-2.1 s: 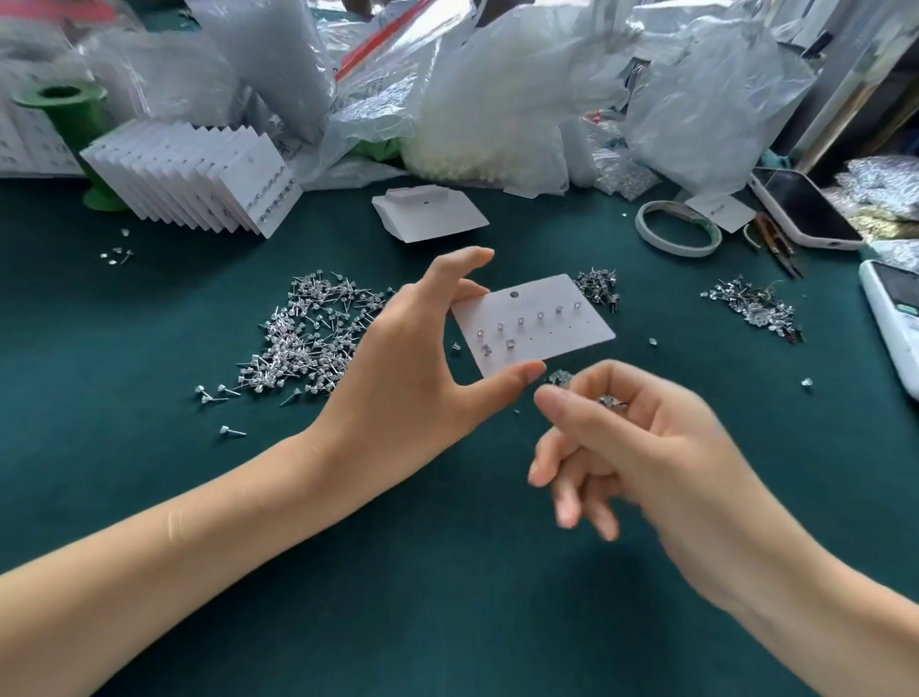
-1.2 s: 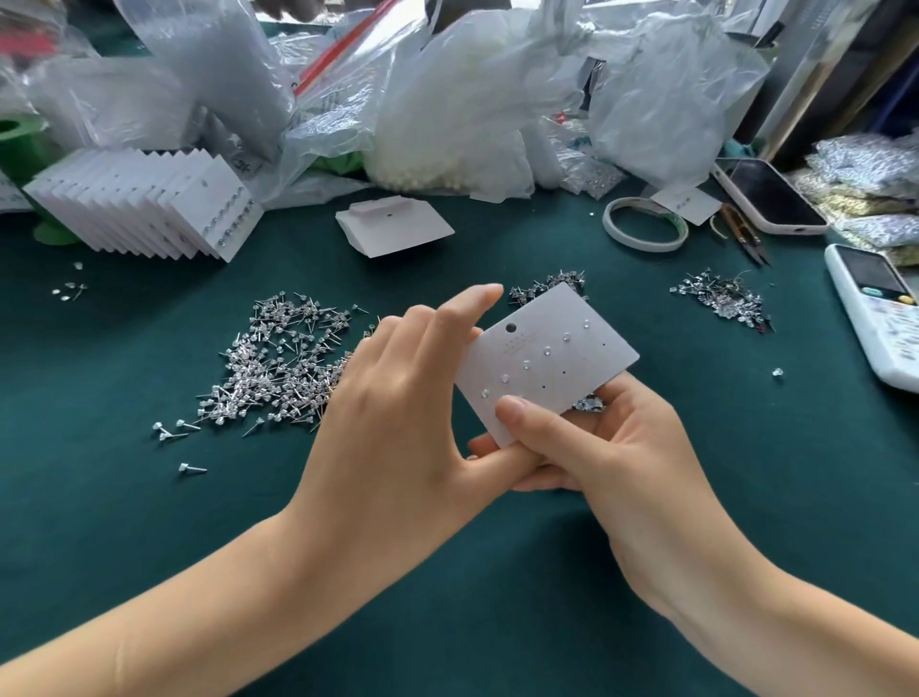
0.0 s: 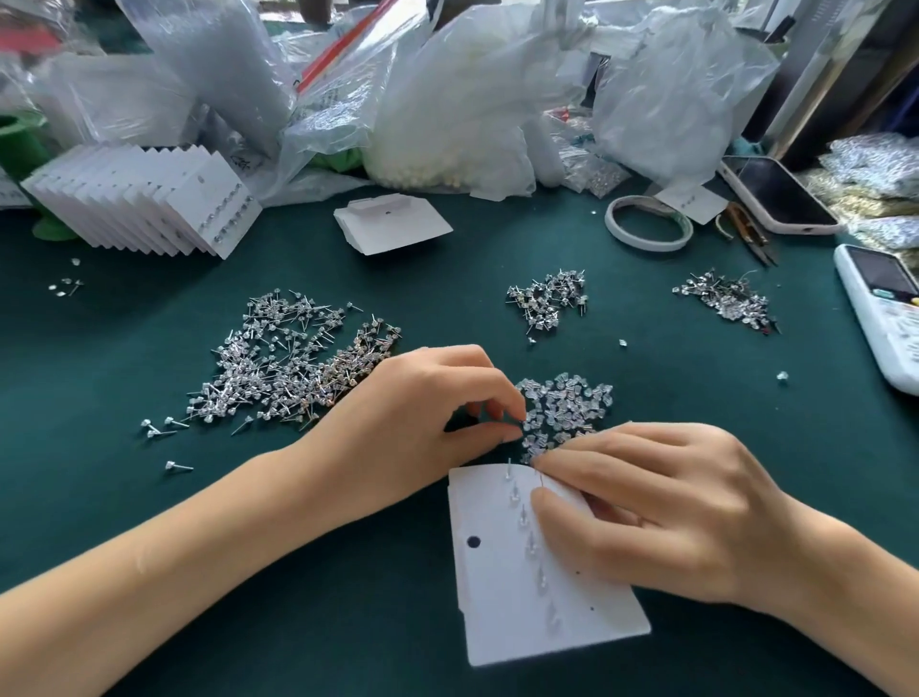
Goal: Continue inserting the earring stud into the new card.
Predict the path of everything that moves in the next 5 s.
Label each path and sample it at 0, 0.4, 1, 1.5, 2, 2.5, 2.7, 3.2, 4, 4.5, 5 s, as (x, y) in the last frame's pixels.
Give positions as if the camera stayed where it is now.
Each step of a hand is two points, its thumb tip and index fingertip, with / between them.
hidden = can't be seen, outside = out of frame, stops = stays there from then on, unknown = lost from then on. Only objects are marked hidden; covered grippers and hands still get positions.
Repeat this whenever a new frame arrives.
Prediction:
white earring display card: (538, 565) (536, 567) (531, 569) (531, 556) (522, 572) (512, 570) (512, 550) (510, 560) (505, 565) (506, 570) (509, 576)
clear plastic earring back: hidden hidden (497, 393) (513, 391) (532, 450) (527, 458) (533, 441) (528, 448) (527, 456) (529, 458) hidden
left hand: (516, 428)/(521, 419) (517, 423)/(521, 420) (482, 401)/(486, 394) (497, 396)/(505, 397) (530, 454)/(537, 453) (531, 460)/(537, 466) (539, 448)/(543, 441) (538, 462)/(542, 421) (538, 474)/(541, 449) (534, 477)/(543, 459) (528, 482)/(542, 466)
right hand: (561, 470)/(547, 484) (554, 473)/(541, 481) (551, 469)/(539, 484) (556, 460)/(543, 478) (553, 465)/(530, 483) (546, 473)/(525, 488) (549, 465)/(530, 475) (549, 466)/(526, 482) (548, 470)/(525, 488) stops

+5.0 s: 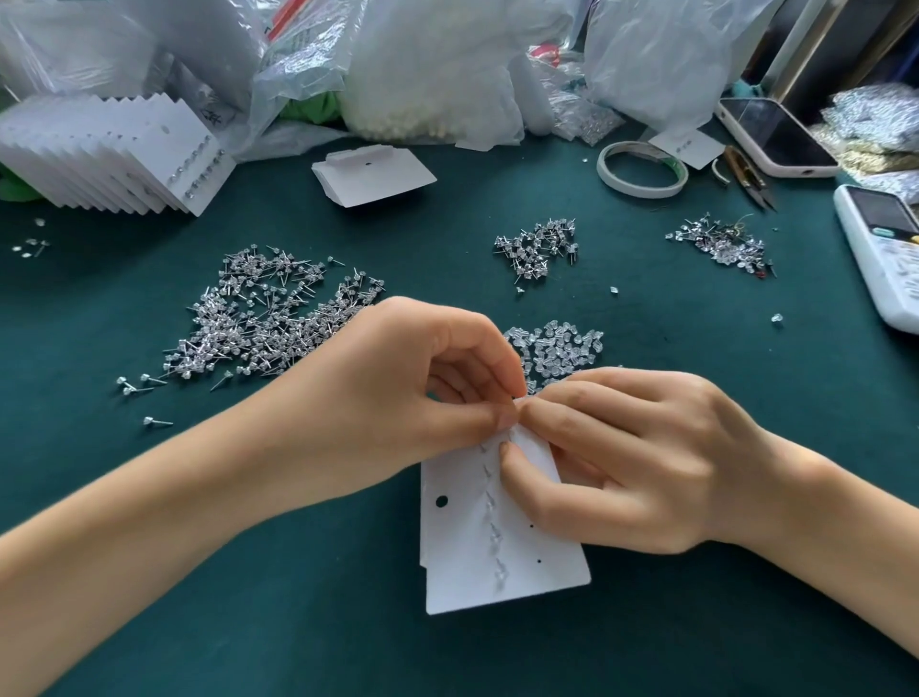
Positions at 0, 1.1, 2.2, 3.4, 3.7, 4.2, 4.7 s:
white earring display card: (498, 517) (512, 477) (615, 235) (611, 246) (606, 247) (533, 439) (496, 464)
clear plastic earring back: hidden hidden hidden (505, 355) (489, 340) (453, 287) (505, 372)
left hand: (516, 424)/(529, 406) (525, 378)/(523, 360) (482, 314)/(489, 333) (488, 363)/(497, 357) (484, 345)/(497, 341) (459, 289)/(467, 291) (505, 371)/(523, 335)
right hand: (543, 412)/(515, 438) (547, 386)/(526, 395) (609, 301)/(600, 287) (598, 312)/(588, 283) (599, 310)/(582, 287) (573, 375)/(522, 404) (545, 397)/(508, 401)

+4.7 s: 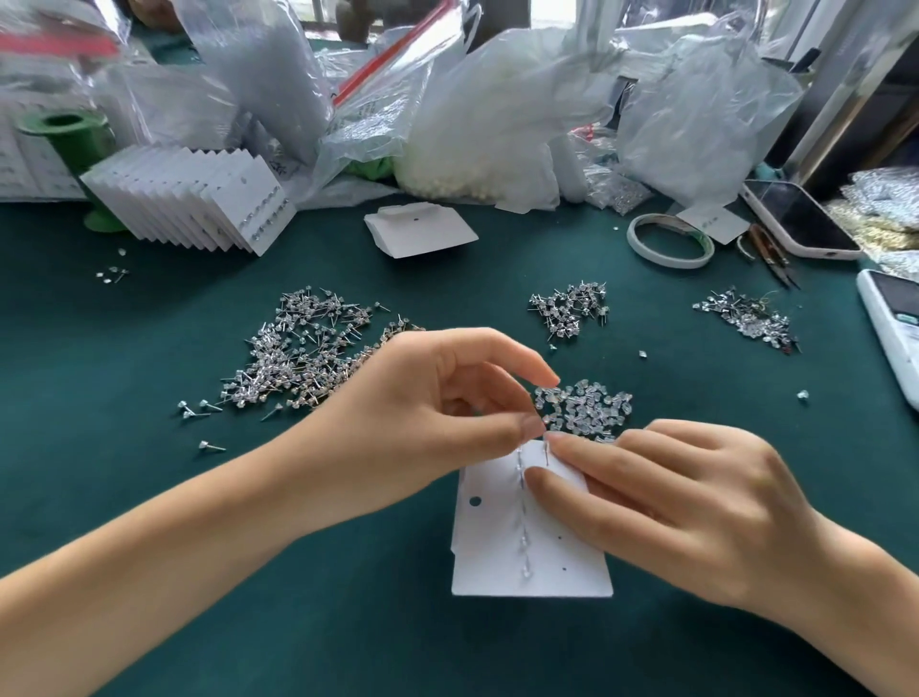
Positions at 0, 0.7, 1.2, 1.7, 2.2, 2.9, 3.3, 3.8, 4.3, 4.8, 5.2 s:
white earring display card: (527, 519) (524, 521) (520, 529) (513, 536) (518, 542) (515, 541) (609, 328) (559, 363) (499, 360) (511, 379) (513, 381)
silver rhinestone earring stud: hidden hidden hidden hidden hidden hidden hidden hidden hidden (569, 328) (582, 341)
clear plastic earring back: (544, 431) (542, 436) (540, 450) (540, 454) hidden hidden hidden hidden hidden hidden hidden
left hand: (544, 430)/(564, 397) (547, 443)/(557, 411) (539, 453)/(557, 424) (544, 461)/(560, 434) (528, 466)/(562, 456) (532, 483)/(547, 458) (522, 356)/(532, 330) (564, 434)/(523, 310) (506, 408)/(481, 319) (521, 426)/(500, 328) (520, 429)/(505, 329)
right hand: (578, 457)/(542, 457) (569, 460)/(539, 458) (563, 458)/(536, 460) (563, 466)/(540, 469) (566, 461)/(540, 468) (565, 462)/(543, 470) (584, 384)/(593, 374) (601, 395)/(583, 394) (601, 343)/(601, 342) (565, 323)/(577, 329) (583, 343)/(592, 350)

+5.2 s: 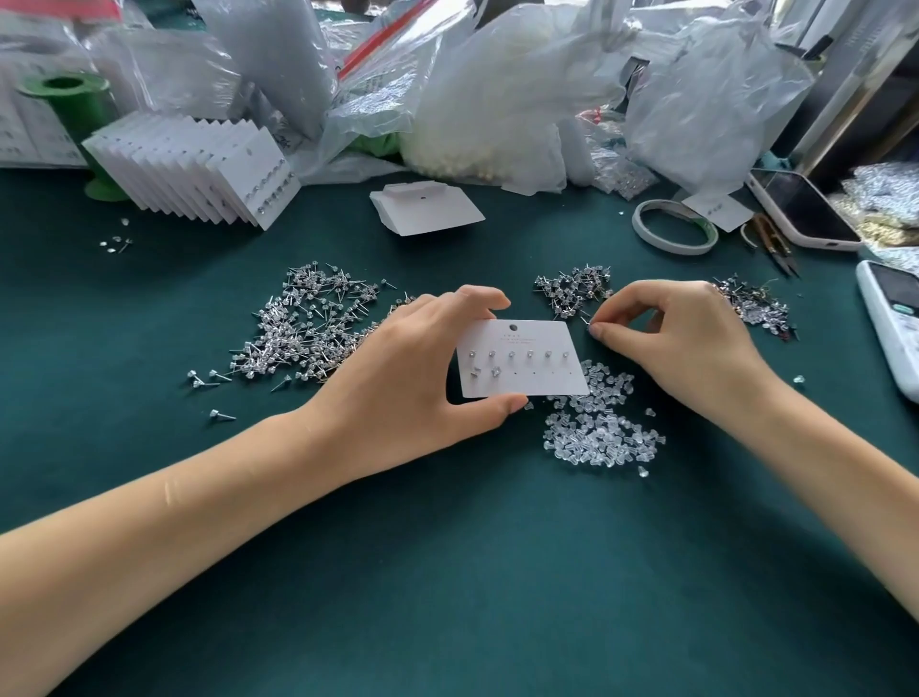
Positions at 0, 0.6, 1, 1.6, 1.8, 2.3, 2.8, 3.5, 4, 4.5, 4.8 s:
white earring display card: (520, 358) (521, 356) (521, 360) (523, 360) (523, 356) (522, 357) (524, 359) (525, 359) (525, 357) (524, 349) (511, 323)
silver rhinestone earring stud: (586, 322) (554, 351) (527, 373) (520, 373) (521, 370) (521, 371) (523, 374) (524, 372) (523, 368) (521, 361) (511, 336)
silver rhinestone earring stud: hidden hidden hidden hidden hidden hidden (586, 303) (541, 358) (543, 355) (540, 359) (530, 333)
left hand: (526, 404)/(513, 306) (523, 403)/(512, 302) (527, 406)/(515, 303) (534, 401)/(516, 304) (532, 399)/(514, 301) (530, 400)/(513, 299) (530, 403)/(516, 304) (531, 404)/(515, 299) (533, 400)/(516, 299) (528, 392)/(510, 292) (524, 369)/(495, 269)
right hand: (586, 324)/(596, 331) (562, 361)/(564, 361) (547, 381)/(547, 378) (536, 378)/(529, 375) (536, 376)/(524, 363) (593, 316)/(594, 306) (588, 307)/(584, 302) (549, 364)/(537, 350) (550, 361)/(543, 353) (557, 339)/(560, 320) (575, 347)/(567, 384)

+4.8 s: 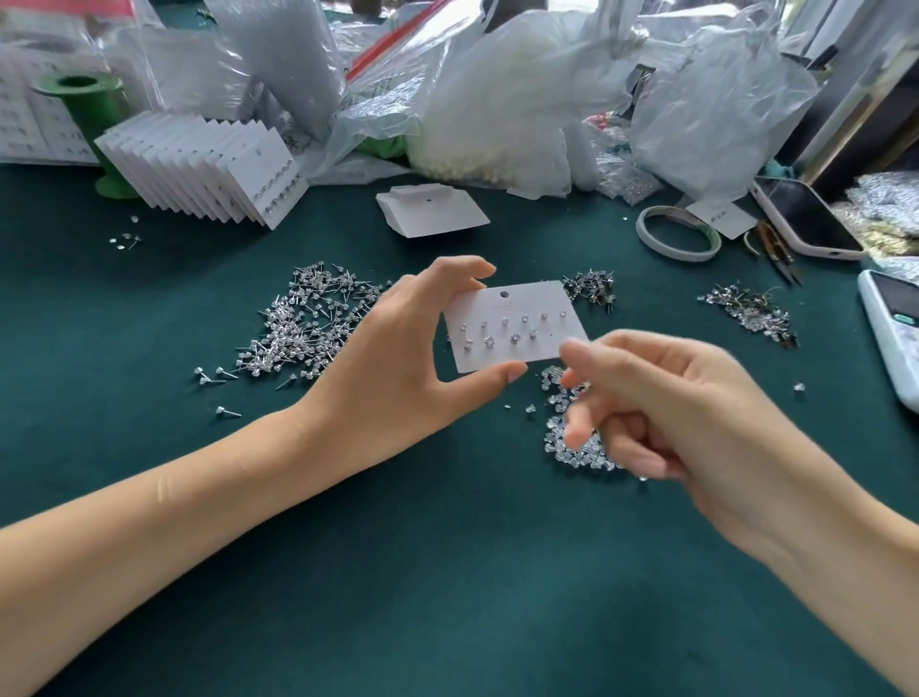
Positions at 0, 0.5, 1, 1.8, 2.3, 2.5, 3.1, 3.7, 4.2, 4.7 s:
white earring display card: (514, 326) (540, 337) (548, 341) (642, 267) (632, 337) (626, 349) (544, 492) (537, 503) stops
clear plastic earring back: hidden hidden hidden (531, 410) (539, 413) (538, 379) (547, 423) (543, 439) stops
left hand: (527, 372)/(499, 273) (551, 393)/(521, 275) (556, 395)/(523, 279) (520, 365)/(501, 286) (532, 412)/(535, 407) (520, 387)/(526, 386) (539, 425)/(557, 390) (537, 436)/(561, 406) stops
right hand: (577, 351)/(569, 388) (553, 368)/(538, 351) (558, 371)/(538, 350) (627, 301)/(662, 269) (630, 369)/(649, 349) (612, 375)/(640, 358) (574, 430)/(571, 444) (568, 437)/(562, 453) stops

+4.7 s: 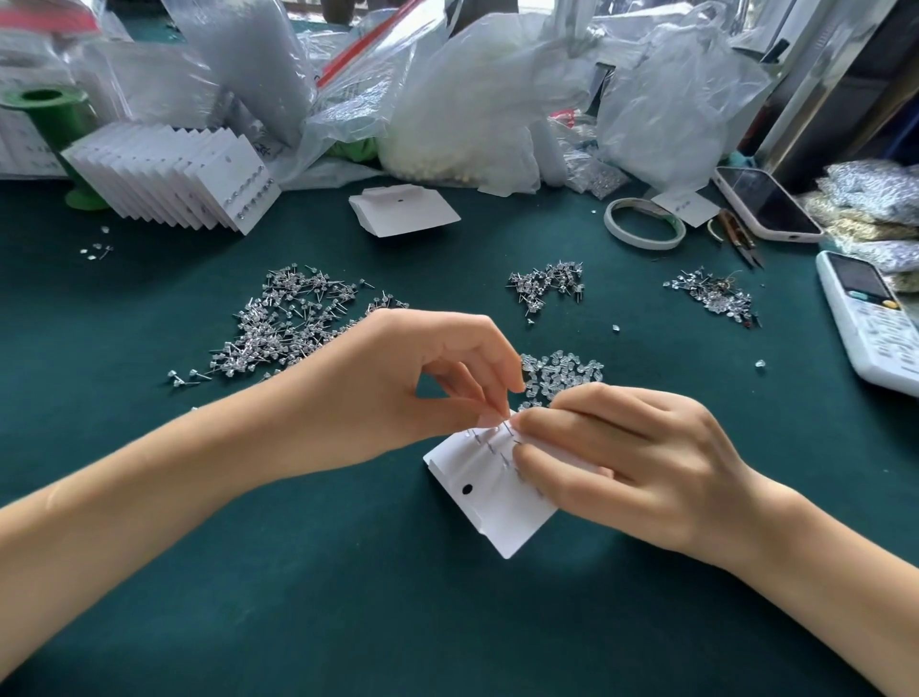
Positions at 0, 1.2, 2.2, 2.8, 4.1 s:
white earring display card: (508, 481) (506, 484) (508, 490) (506, 493) (526, 424)
left hand: (505, 419)/(521, 391) (508, 426)/(525, 398) (503, 432)/(524, 401) (497, 436)/(520, 409) (478, 319)/(492, 323)
right hand: (537, 419)/(530, 432) (540, 420)/(528, 435) (546, 429)/(527, 441) (540, 432)/(523, 440) (581, 378)/(565, 389)

